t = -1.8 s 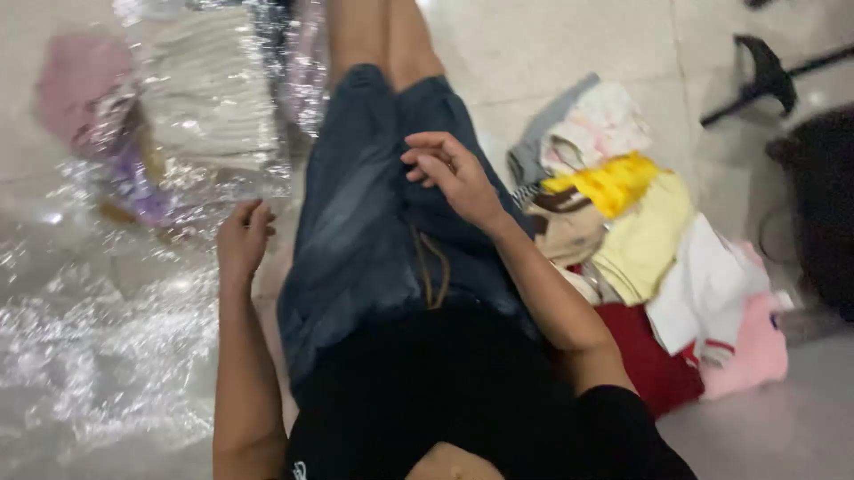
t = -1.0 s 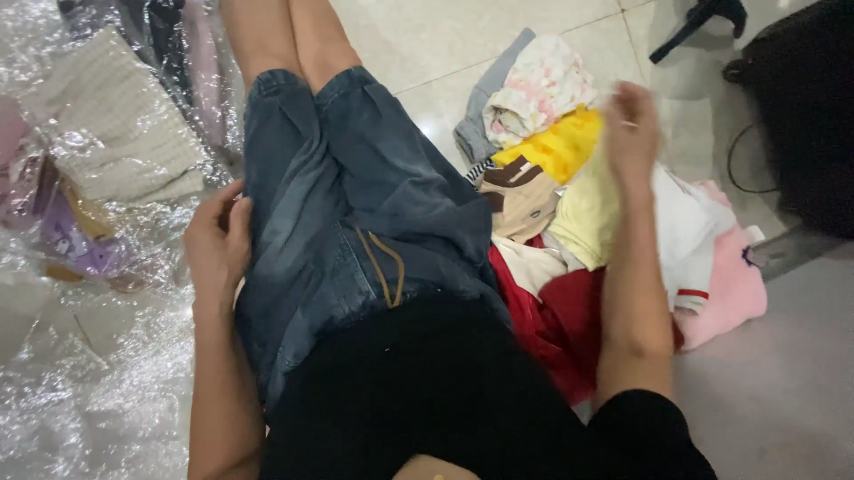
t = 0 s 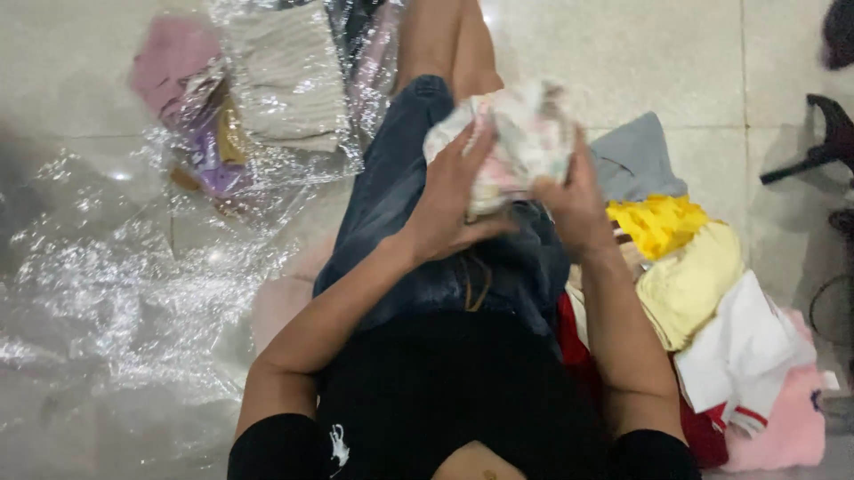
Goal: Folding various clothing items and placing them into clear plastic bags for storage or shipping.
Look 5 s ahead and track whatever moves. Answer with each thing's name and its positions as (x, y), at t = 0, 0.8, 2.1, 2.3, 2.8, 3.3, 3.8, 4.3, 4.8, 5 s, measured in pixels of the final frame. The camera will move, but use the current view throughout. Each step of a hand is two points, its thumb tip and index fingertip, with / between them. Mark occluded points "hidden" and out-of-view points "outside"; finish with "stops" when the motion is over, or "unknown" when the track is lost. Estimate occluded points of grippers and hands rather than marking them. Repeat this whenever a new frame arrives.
white floral baby garment: (504, 144) (431, 151) (437, 158) (441, 147) (426, 145) (436, 181) (419, 171) stops
clear plastic bag: hidden hidden hidden hidden hidden hidden hidden (153, 346) (149, 337) (140, 328)
left hand: (520, 226)/(491, 127) (418, 66)/(416, 45) (468, 265)/(434, 172) (440, 217)/(444, 186) (411, 203)/(414, 197) (414, 217)/(414, 172) (420, 234)/(418, 198) (247, 307)/(229, 305) (173, 283)/(190, 287) (110, 242)/(133, 254)
right hand: (523, 176)/(562, 113) (502, 187)/(495, 164) (529, 155)/(533, 156) (513, 142)/(525, 135) (445, 236)/(442, 172) (478, 214)/(472, 182) (421, 189)/(420, 144) (417, 187)/(415, 144) (427, 185)/(425, 144) (423, 180)/(421, 144)

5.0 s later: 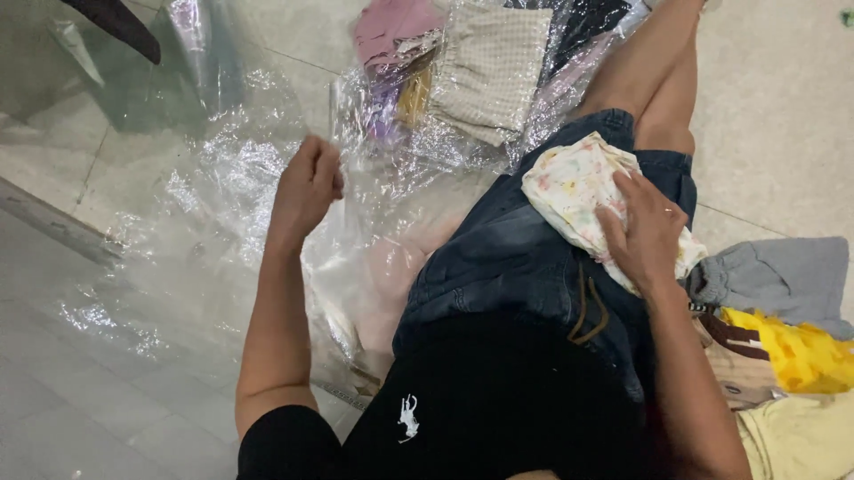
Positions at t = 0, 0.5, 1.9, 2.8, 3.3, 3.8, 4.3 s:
white floral baby garment: (592, 199) (622, 204) (620, 215) (678, 270) (660, 242) (665, 116) (669, 118)
clear plastic bag: (320, 227) (589, 169) (616, 134) (622, 139) (676, 132) (658, 172) (676, 206)
left hand: (334, 150)/(341, 166) (558, 94)/(568, 97) (588, 114)/(588, 115) (659, 147)/(673, 141) (707, 214)/(736, 194) (731, 328)/(688, 301) (576, 225)/(620, 201)
right hand: (600, 205)/(615, 172) (644, 238)/(626, 165) (623, 190)/(648, 168) (694, 261)/(714, 213) (684, 224)/(670, 213) (684, 133)/(647, 126) (634, 314)/(622, 275)

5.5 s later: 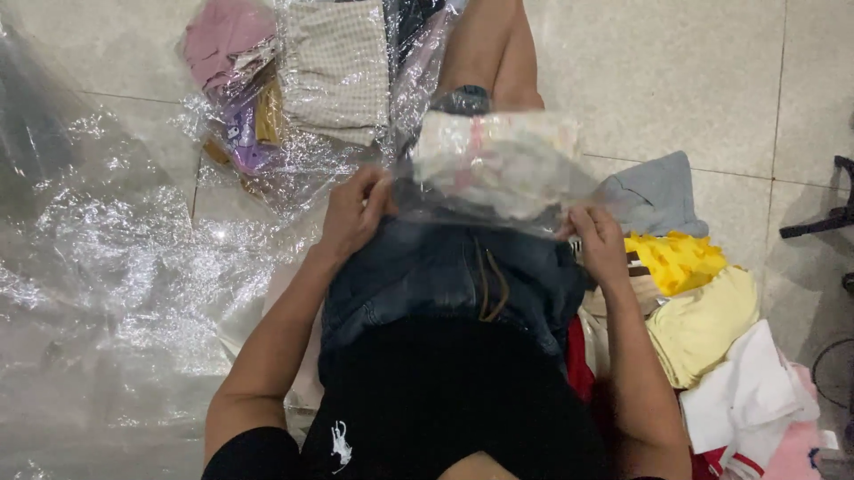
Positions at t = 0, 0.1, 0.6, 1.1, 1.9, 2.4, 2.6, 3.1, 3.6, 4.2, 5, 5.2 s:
white floral baby garment: (496, 157) (494, 168) (486, 166) (519, 134) (473, 176) (470, 178) (476, 177) (494, 179) (327, 54) stops
pale yellow shorts: (703, 324) (703, 324) (703, 324) (703, 324) (703, 324) (703, 324) (703, 324) (703, 324) (703, 324) (703, 324) (684, 327) (697, 325)
clear plastic bag: (494, 167) (494, 173) (476, 171) (515, 142) (475, 179) (472, 178) (477, 179) (486, 185) (328, 62) stops
left hand: (389, 180)/(391, 191) (388, 174)/(387, 191) (386, 169)/(372, 162) (366, 129)/(387, 121) (460, 177)/(453, 136) (454, 184)/(418, 135) (445, 186)/(372, 137) (423, 192)/(400, 183) (335, 144)/(334, 143) (456, 205)/(454, 179) stops
right hand: (571, 209)/(559, 231) (566, 215)/(560, 239) (553, 153)/(570, 151) (621, 156)/(633, 155) (463, 178)/(464, 143) (472, 176)/(482, 140) (488, 181)/(518, 145) (544, 194)/(567, 169) (521, 171)/(529, 139) (589, 187)/(597, 167) (721, 303)/(763, 284) (749, 302)/(751, 284)

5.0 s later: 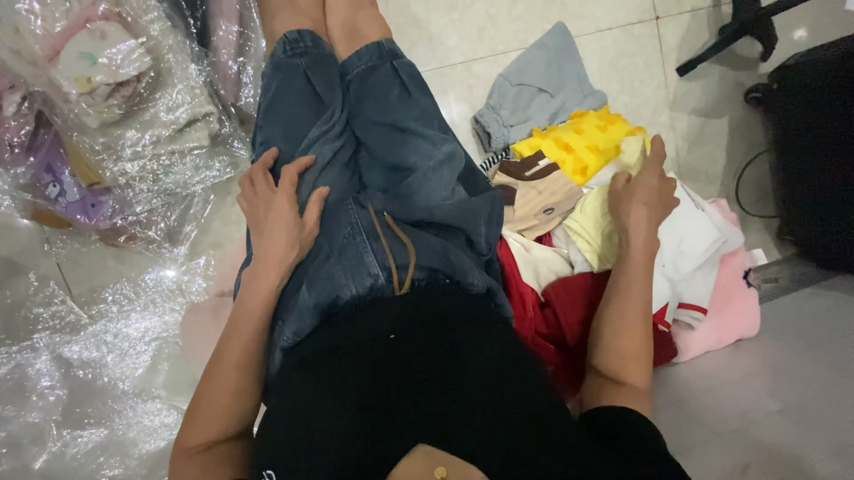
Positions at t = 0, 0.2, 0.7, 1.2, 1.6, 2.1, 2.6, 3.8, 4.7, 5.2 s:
pale yellow shorts: (600, 213) (611, 207) (652, 164) (441, 117) (316, 114) (352, 131) (384, 134) (373, 123) stops
clear plastic bag: hidden hidden hidden hidden hidden hidden hidden hidden (68, 416) outside
left hand: (323, 188)/(307, 160) (324, 186)/(306, 159) (353, 188)/(352, 163) (381, 144)/(402, 139) (276, 150)/(280, 124) (379, 206)/(334, 141) (330, 159)/(319, 119) (241, 164)/(201, 105) (168, 340)/(133, 343) outside
right hand: (626, 177)/(659, 143) (650, 167)/(649, 147) (690, 144)/(706, 121) (497, 90)/(461, 53) (379, 151)/(375, 108) (393, 119)/(409, 71) (370, 124)/(365, 60) (397, 232)/(382, 205) (327, 254)/(308, 224) (330, 240)/(314, 212)

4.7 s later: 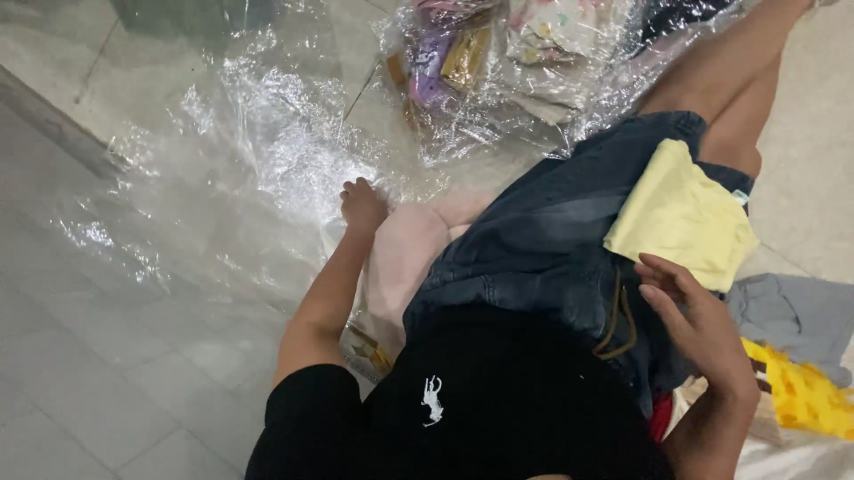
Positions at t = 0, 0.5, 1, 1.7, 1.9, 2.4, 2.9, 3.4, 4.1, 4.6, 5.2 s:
pale yellow shorts: (682, 216) (682, 216) (682, 216) (682, 216) (682, 216) (682, 216) (682, 216) (692, 217) (719, 297) (750, 214) (714, 187)
clear plastic bag: (294, 187) (311, 143) (649, 133) (680, 132) (695, 146) (724, 156) (732, 177) (710, 172) (763, 185) (760, 199) (707, 238)
left hand: (378, 204)/(360, 184) (353, 95)/(352, 101) (742, 148)/(820, 126) (640, 212)/(660, 180) (647, 216)/(673, 179) (710, 191)/(688, 181) (732, 162)/(734, 153) (720, 126)/(727, 127) (804, 188)/(828, 176) (832, 276)/outside (745, 142)/(725, 100)
right hand: (644, 290)/(641, 257) (661, 286)/(656, 254) (636, 270)/(683, 203) (700, 219)/(698, 194) (745, 214)/(748, 188) (732, 208)/(753, 188) (746, 231)/(727, 201) (671, 239)/(697, 189) (747, 296)/(755, 277) (782, 234)/(755, 212) (717, 210)/(697, 194)

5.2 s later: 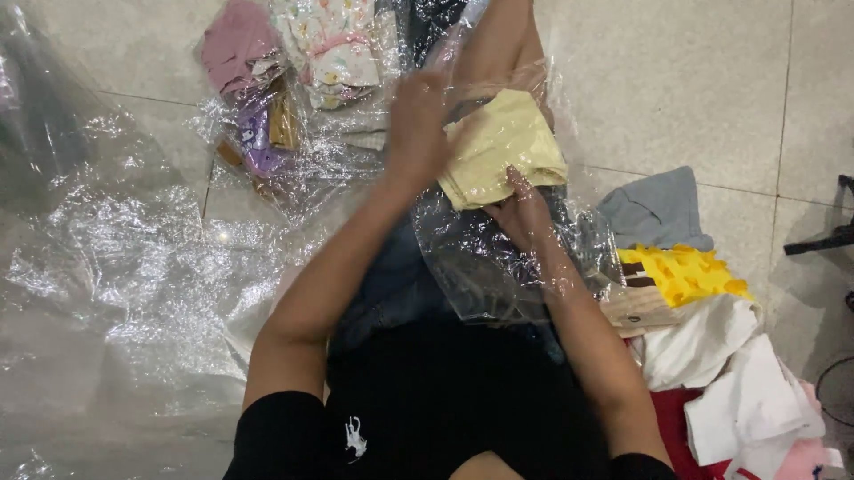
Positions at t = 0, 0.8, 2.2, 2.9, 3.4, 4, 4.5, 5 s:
pale yellow shorts: (503, 149) (505, 155) (502, 153) (502, 148) (502, 148) (502, 148) (494, 193) (494, 206)
clear plastic bag: (510, 193) (497, 190) (502, 194) (498, 195) (503, 202) (491, 218) (489, 183) (484, 194)
left hand: (480, 113)/(455, 87) (405, 80)/(411, 94) (459, 69)/(445, 84) (445, 59)/(447, 51) (411, 120)/(454, 74) (406, 217)/(423, 204) (404, 201)/(402, 221) (395, 191)/(385, 204)
right hand: (509, 168)/(498, 159) (502, 190)/(491, 190) (501, 191)/(496, 184) (501, 261)/(493, 220) (613, 187)/(624, 170) (613, 234)/(620, 202) (565, 229)/(552, 239) (563, 234)/(566, 241)

